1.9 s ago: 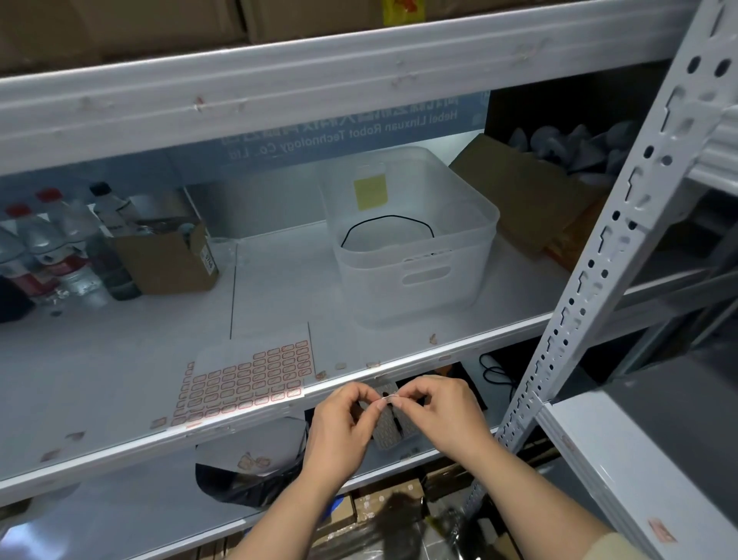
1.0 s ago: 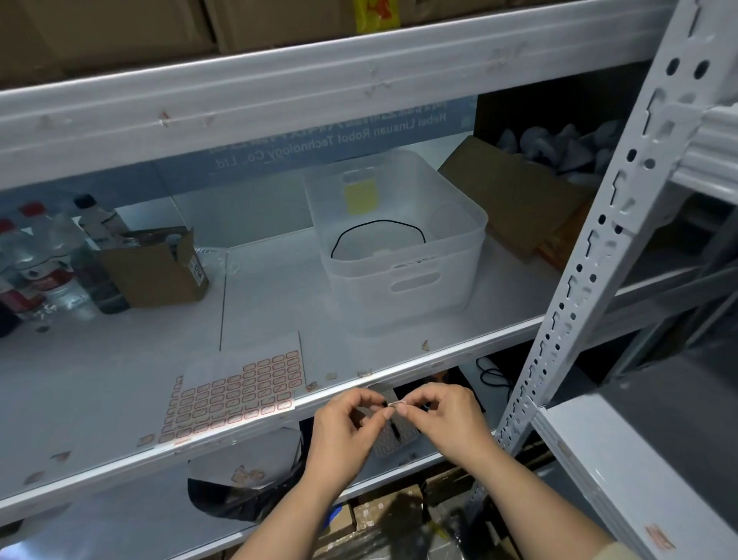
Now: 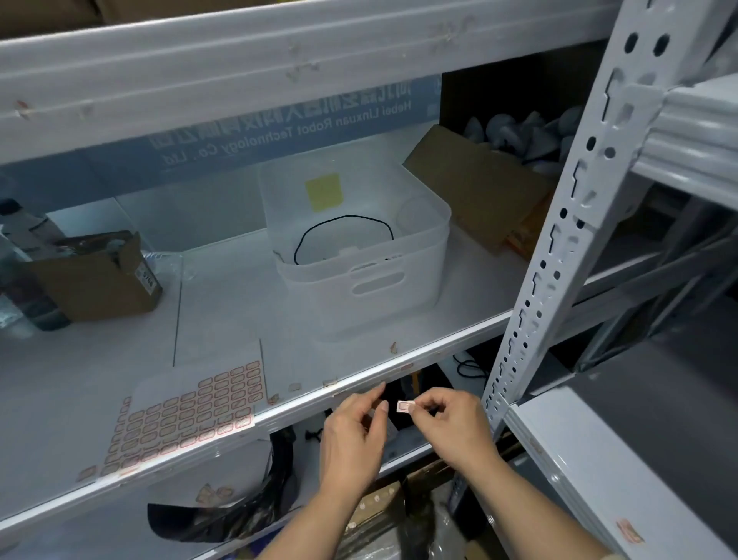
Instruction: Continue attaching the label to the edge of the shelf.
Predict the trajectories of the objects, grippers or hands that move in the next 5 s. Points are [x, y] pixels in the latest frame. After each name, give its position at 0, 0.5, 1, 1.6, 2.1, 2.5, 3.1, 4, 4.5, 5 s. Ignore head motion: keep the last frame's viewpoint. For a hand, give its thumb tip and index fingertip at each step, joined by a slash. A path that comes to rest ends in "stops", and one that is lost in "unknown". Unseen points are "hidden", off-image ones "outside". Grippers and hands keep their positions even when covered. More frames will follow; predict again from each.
small red-bordered label: [405, 406] [420, 395] [421, 395] [424, 391] [425, 390] [425, 388] [368, 396] [317, 400] [267, 415] [190, 456]
small worn label scrap: hidden hidden hidden [404, 368] [408, 368] [415, 376] [364, 397] [313, 401] [265, 417] [188, 458]
left hand: [384, 400]/[384, 378] [405, 387]/[397, 361] [401, 374]/[401, 368] [406, 367]/[404, 373] [408, 371]/[406, 379] [408, 382]/[407, 386] [362, 405]/[357, 396] [312, 406]/[307, 415] [269, 415]/[265, 421] [197, 457]/[188, 462]
right hand: [409, 409]/[410, 415] [424, 397]/[422, 400] [424, 396]/[422, 389] [429, 392]/[429, 395] [430, 392]/[427, 389] [428, 390]/[427, 383] [375, 393]/[379, 395] [318, 407]/[321, 389] [269, 415]/[264, 413] [182, 460]/[187, 450]

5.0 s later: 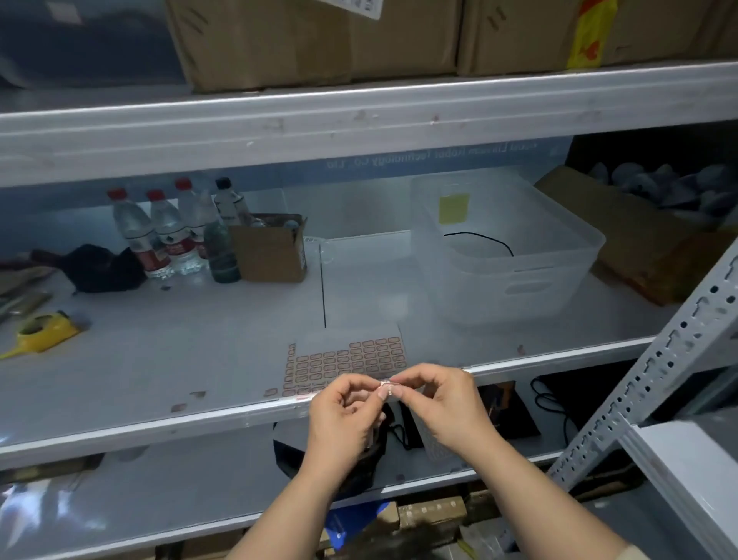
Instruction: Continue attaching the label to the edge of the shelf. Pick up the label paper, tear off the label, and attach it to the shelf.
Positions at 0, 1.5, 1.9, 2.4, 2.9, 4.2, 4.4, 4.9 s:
white sheet of red-bordered labels: [348, 356] [348, 356] [348, 356] [343, 360] [340, 365] [359, 356] [361, 347] [383, 339]
left hand: [383, 391]/[381, 392] [317, 442]/[320, 436] [324, 438]/[326, 435] [325, 429]/[320, 430] [324, 434]/[323, 442] [328, 353]/[317, 343] [331, 348]/[323, 328] [342, 332]/[337, 303]
right hand: [388, 386]/[387, 380] [381, 391]/[377, 388] [369, 393]/[378, 367] [363, 388]/[377, 371] [373, 393]/[369, 384] [409, 367]/[399, 362] [423, 360]/[447, 314] [418, 343]/[399, 326]

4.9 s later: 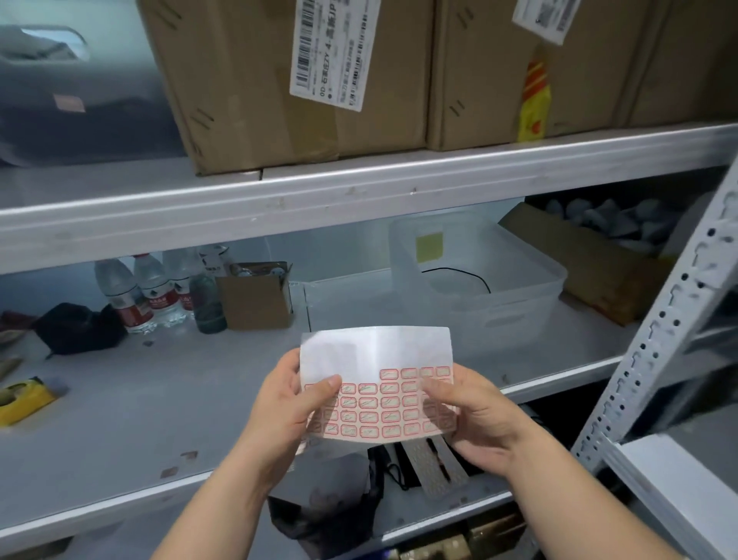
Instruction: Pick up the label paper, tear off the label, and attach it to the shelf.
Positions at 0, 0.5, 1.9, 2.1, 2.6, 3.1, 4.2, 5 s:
white sheet of red-bordered labels: [377, 383] [397, 359] [369, 350] [369, 349] [375, 355] [352, 334] [342, 333] [339, 331]
small red-bordered label: [390, 374] [382, 350] [349, 349] [352, 349] [324, 328] [261, 218] [267, 209] [264, 212]
small red-bordered label: [408, 373] [402, 356] [370, 349] [372, 345] [381, 350] [357, 331] [351, 328] [348, 326]
small red-bordered label: [427, 372] [423, 357] [396, 350] [397, 348] [404, 350] [381, 330] [375, 325] [372, 322]
small red-bordered label: [443, 371] [443, 358] [419, 350] [423, 348] [426, 352] [407, 330] [401, 322] [397, 320]
left hand: [340, 381]/[332, 352] [379, 360]/[374, 341] [334, 345]/[336, 350] [340, 348]/[343, 355] [309, 330]/[314, 333] [261, 222]/[252, 223] [265, 207]/[253, 213] [266, 206]/[242, 221]
right hand: [413, 387]/[393, 370] [406, 359]/[384, 350] [374, 358]/[378, 342] [380, 354]/[379, 338] [385, 358]/[384, 347] [360, 340]/[361, 317] [360, 337]/[358, 317] [352, 333]/[355, 310]

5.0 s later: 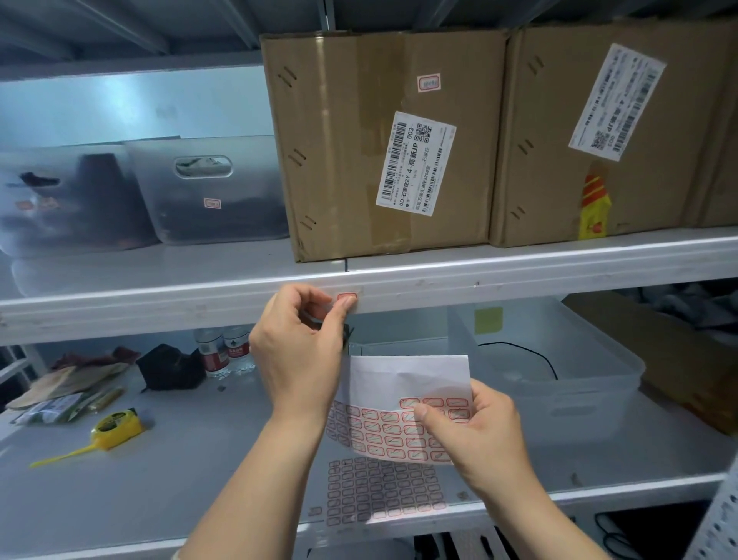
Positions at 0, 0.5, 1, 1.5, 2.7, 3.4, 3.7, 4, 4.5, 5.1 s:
white sheet of red-bordered labels: [401, 408] [435, 388] [478, 390] [499, 391] [511, 392] [507, 394] [512, 391] [513, 391] [514, 389] [522, 392]
small red-bordered label: [409, 403] [435, 387] [464, 381] [474, 381] [502, 388] [477, 296] [480, 291] stops
small red-bordered label: [432, 402] [460, 391] [488, 387] [498, 386] [522, 391] [524, 390] [527, 388] [528, 387] [530, 386] [541, 390]
small red-bordered label: [457, 403] [484, 394] [514, 395] [525, 393] [547, 398] [551, 396] [553, 393] [554, 393] [554, 390] [567, 394]
left hand: [349, 292]/[330, 304] [415, 370]/[413, 366] [457, 382]/[448, 360] [469, 382]/[471, 369] [487, 385]/[493, 395] [473, 300]/[470, 302] [476, 298]/[475, 297] [481, 289]/[471, 291] [484, 280]/[471, 292] [482, 282]/[464, 306]
right hand: [413, 410]/[417, 390] [450, 392]/[445, 378] [486, 393]/[471, 371] [493, 388]/[484, 373] [517, 394]/[510, 380] [521, 392]/[517, 380] [523, 391]/[520, 378] [524, 389]/[522, 376] [526, 389]/[523, 375] [538, 394]/[535, 379]

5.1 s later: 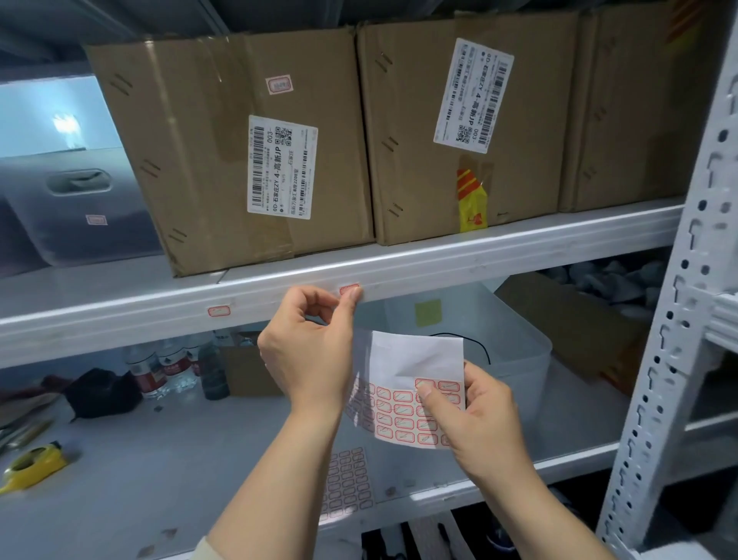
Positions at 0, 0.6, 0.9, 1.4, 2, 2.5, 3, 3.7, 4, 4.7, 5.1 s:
white sheet of red-bordered labels: [407, 388] [411, 372] [416, 376] [427, 386] [433, 381] [431, 382] [426, 379] [437, 373] [445, 368] [477, 368] [479, 366]
small red-bordered label: [424, 384] [425, 374] [421, 369] [413, 374] [421, 374] [420, 371] [414, 369] [428, 369] [427, 362] [471, 281] [462, 272]
small red-bordered label: [447, 386] [450, 379] [447, 373] [441, 376] [447, 375] [446, 375] [441, 373] [451, 370] [465, 368] [502, 363] [507, 360]
left hand: [354, 284]/[336, 309] [403, 375]/[400, 364] [407, 375]/[394, 355] [406, 378]/[403, 360] [411, 372]/[408, 362] [411, 371]/[411, 367] [405, 367]/[405, 360] [417, 366]/[421, 375] [418, 356]/[421, 366] [471, 281]/[464, 283] [465, 273]/[456, 274]
right hand: [424, 388]/[418, 374] [425, 377]/[418, 359] [426, 373]/[412, 358] [430, 377]/[406, 375] [432, 374]/[413, 376] [434, 376]/[408, 380] [428, 373]/[408, 380] [445, 376]/[434, 384] [458, 372]/[447, 384] [495, 368]/[502, 400] [499, 366]/[500, 392]

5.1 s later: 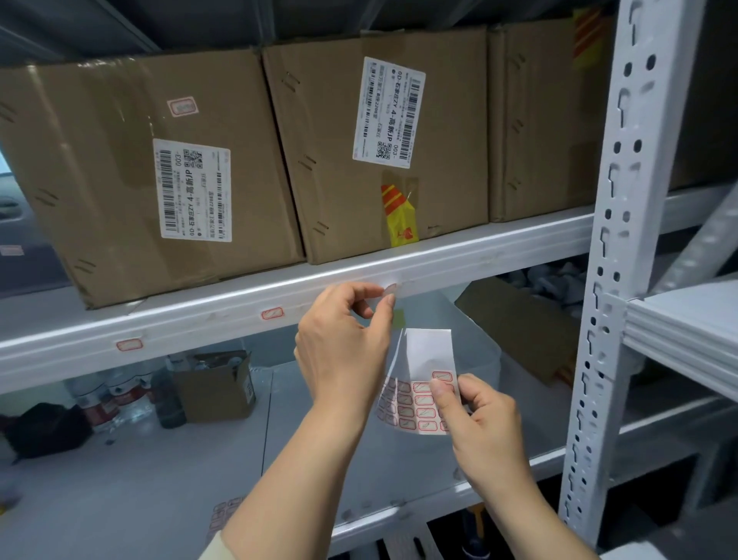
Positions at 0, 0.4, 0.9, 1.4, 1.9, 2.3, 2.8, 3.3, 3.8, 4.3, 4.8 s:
white sheet of red-bordered labels: [415, 382] [418, 384] [422, 384] [428, 383] [432, 374] [416, 374] [404, 380] [403, 380] [412, 381] [430, 381] [451, 404]
small red-bordered label: [442, 375] [443, 378] [447, 377] [453, 377] [452, 369] [422, 366] [404, 377] [403, 378] [416, 383] [426, 373] [475, 300]
left hand: [390, 290]/[381, 291] [393, 281]/[380, 289] [392, 279]/[376, 288] [386, 288]/[366, 309] [415, 364]/[415, 360] [403, 373]/[403, 353] [391, 376]/[391, 365] [389, 378]/[390, 372] [402, 382]/[403, 389] [421, 371]/[416, 383] [476, 300]/[459, 312]
right hand: [434, 381]/[435, 408] [437, 384]/[435, 406] [441, 384]/[439, 406] [446, 383]/[443, 407] [443, 371]/[432, 393] [422, 372]/[399, 383] [405, 388]/[390, 379] [402, 388]/[386, 379] [415, 393]/[404, 395] [433, 392]/[424, 389] [460, 393]/[455, 395]

